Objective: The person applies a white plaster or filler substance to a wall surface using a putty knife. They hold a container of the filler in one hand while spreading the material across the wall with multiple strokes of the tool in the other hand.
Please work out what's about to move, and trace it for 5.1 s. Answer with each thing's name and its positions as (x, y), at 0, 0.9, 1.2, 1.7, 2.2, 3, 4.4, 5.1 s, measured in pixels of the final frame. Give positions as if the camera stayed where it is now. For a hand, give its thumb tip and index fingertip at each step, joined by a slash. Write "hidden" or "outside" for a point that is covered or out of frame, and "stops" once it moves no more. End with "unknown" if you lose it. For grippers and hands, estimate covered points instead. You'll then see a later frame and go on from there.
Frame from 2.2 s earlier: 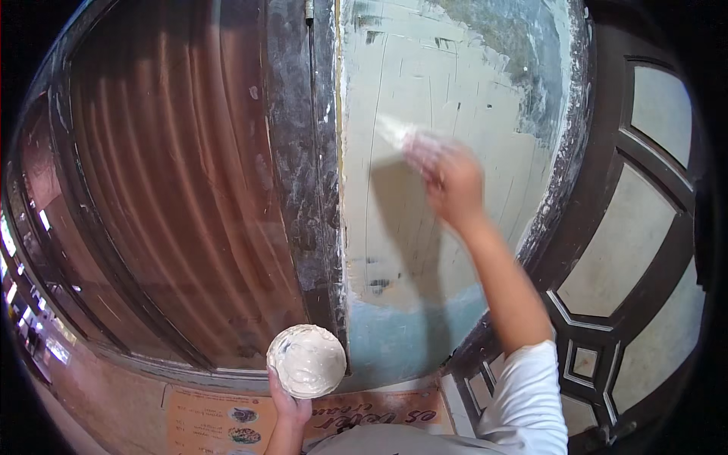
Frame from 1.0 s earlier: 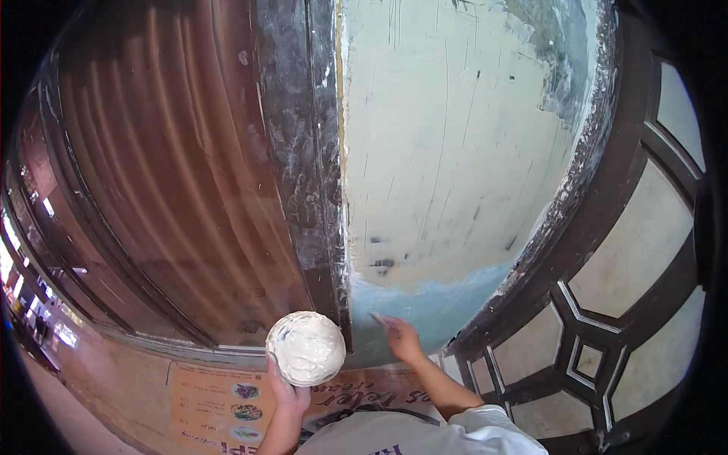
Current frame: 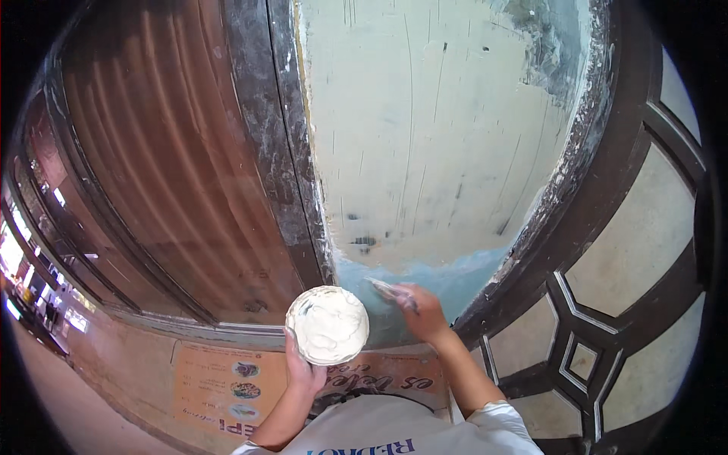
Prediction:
round tub of white filler: (326, 325) (362, 330) (365, 324) (357, 324) (337, 322) (323, 317) (328, 322) (327, 323)
red plastic putty knife: (388, 291) (390, 301) (390, 324) (380, 333) (372, 330) (373, 310) (394, 290) (455, 261)
left hand: (284, 326)/(307, 309) (318, 338)/(339, 318) (324, 334)/(346, 315) (319, 334)/(341, 314) (294, 329)/(316, 310) (283, 322)/(306, 303) (286, 329)/(309, 309) (287, 327)/(308, 308)
right hand: (398, 301)/(393, 287) (408, 302)/(401, 285) (403, 331)/(388, 321) (395, 350)/(380, 337) (393, 354)/(372, 342) (392, 318)/(382, 309) (409, 291)/(405, 284) (465, 267)/(467, 256)

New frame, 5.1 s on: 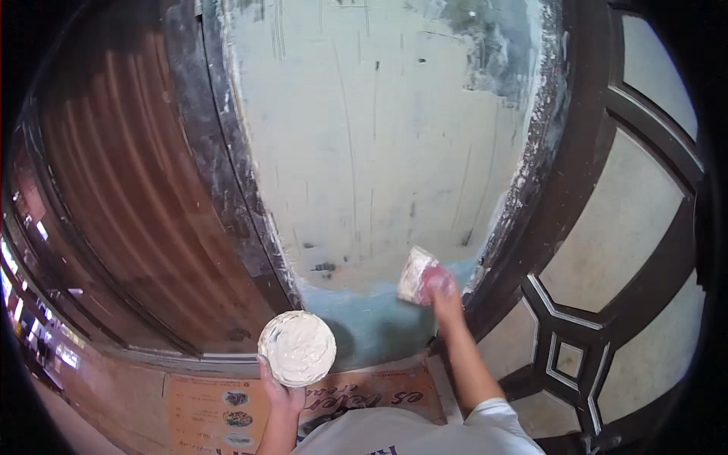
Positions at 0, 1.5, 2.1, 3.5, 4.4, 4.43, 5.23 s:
round tub of white filler: (297, 349) (342, 360) (356, 353) (346, 341) (324, 329) (324, 329) (357, 335)
red plastic putty knife: (422, 278) (453, 294) (459, 282) (416, 310) (387, 324) (391, 321) (507, 161)
left hand: (258, 355)/(277, 336) (304, 367)/(323, 349) (319, 357)/(337, 340) (298, 346)/(323, 324) (281, 329)/(307, 312) (281, 329)/(306, 311) (312, 343)/(331, 318)
right hand: (432, 283)/(434, 272) (454, 304)/(449, 292) (473, 287)/(469, 276) (441, 316)/(434, 303) (404, 335)/(399, 321) (407, 333)/(402, 318) (513, 196)/(510, 171)

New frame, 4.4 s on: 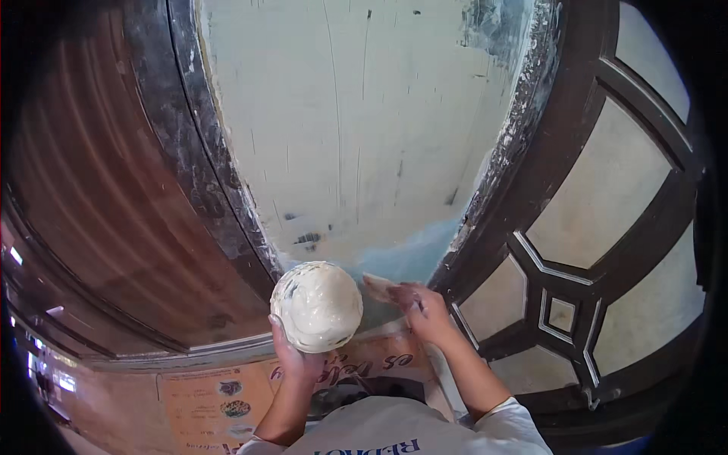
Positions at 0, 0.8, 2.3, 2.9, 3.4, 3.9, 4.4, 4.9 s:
round tub of white filler: (316, 307) (353, 309) (343, 320) (340, 319) (345, 314) (335, 319) (342, 316) (350, 310)
red plastic putty knife: (384, 289) (497, 119) (443, 210) (426, 253) (445, 83) (438, 200) (447, 177) (474, 91)
left hand: (270, 315)/(294, 291) (308, 326)/(323, 294) (306, 333)/(319, 306) (300, 332)/(315, 307) (306, 326)/(321, 302) (298, 329)/(314, 304) (304, 326)/(319, 303) (310, 318)/(326, 297)
right hand: (404, 300)/(396, 285) (503, 154)/(500, 129) (446, 229)/(437, 214) (424, 260)/(419, 247) (446, 119)/(437, 92) (445, 219)/(439, 204) (444, 196)/(434, 179) (469, 127)/(460, 104)

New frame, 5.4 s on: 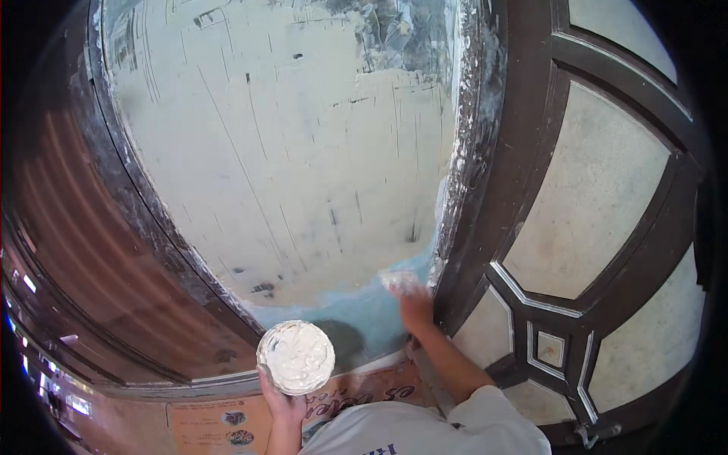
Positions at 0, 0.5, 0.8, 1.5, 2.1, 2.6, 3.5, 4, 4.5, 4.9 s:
red plastic putty knife: (400, 282) (417, 179) (401, 296) (415, 260) (437, 221) (440, 216) (416, 211) (422, 190) (415, 173) (367, 185)
right hand: (401, 292)/(392, 280) (410, 207)/(399, 184) (402, 303)/(401, 286) (403, 275)/(410, 255) (421, 239)/(430, 219) (423, 233)/(432, 213) (409, 232)/(412, 211) (410, 208)/(416, 187) (402, 193)/(404, 169) (372, 209)/(370, 179)

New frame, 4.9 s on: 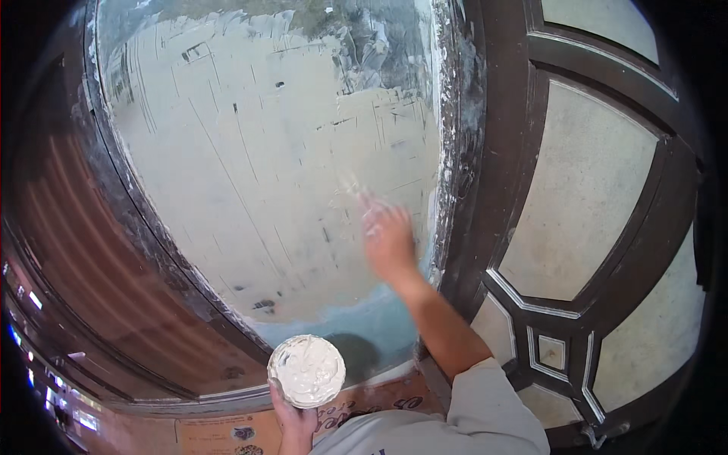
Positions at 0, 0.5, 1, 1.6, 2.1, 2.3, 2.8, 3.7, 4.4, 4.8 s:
round tub of white filler: (306, 371) (314, 372) (312, 374) (313, 375) (311, 367) (309, 359) (306, 349) (283, 358) (288, 363) (299, 364)
red plastic putty knife: (363, 200) (343, 168) (374, 309) (401, 190) (391, 282) (365, 293) (342, 314) (378, 178) (390, 274) (409, 148)
left hand: (267, 380)/(286, 360) (277, 378)/(295, 359) (275, 383)/(293, 365) (277, 382)/(295, 364) (274, 375)/(293, 356) (270, 367)/(288, 347) (262, 357)/(284, 337) (245, 370)/(261, 347) (252, 375)/(268, 353) (262, 373)/(280, 353)
right hand: (369, 223)/(365, 194) (355, 199)/(342, 171) (378, 318)/(366, 308) (406, 221)/(395, 205) (399, 292)/(394, 279) (384, 298)/(383, 279) (359, 325)/(354, 310) (402, 199)/(385, 179) (393, 288)/(385, 275) (413, 180)/(401, 160)

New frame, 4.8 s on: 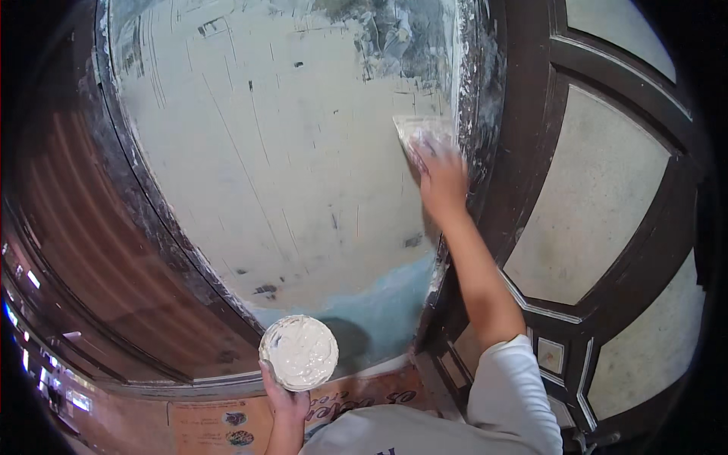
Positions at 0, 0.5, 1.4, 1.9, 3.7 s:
round tub of white filler: (298, 353) (296, 355) (269, 372) (256, 379) (299, 352)
red plastic putty knife: (423, 139) (381, 286) (352, 313) (293, 196) (327, 319)
left hand: (260, 360)/(279, 340) (257, 364)/(276, 344) (234, 380)/(251, 361) (222, 385)/(239, 367) (258, 363)/(279, 341)
right hand: (425, 171)/(414, 149) (394, 302)/(385, 290) (357, 325)/(347, 313) (292, 233)/(277, 214) (320, 303)/(319, 290)

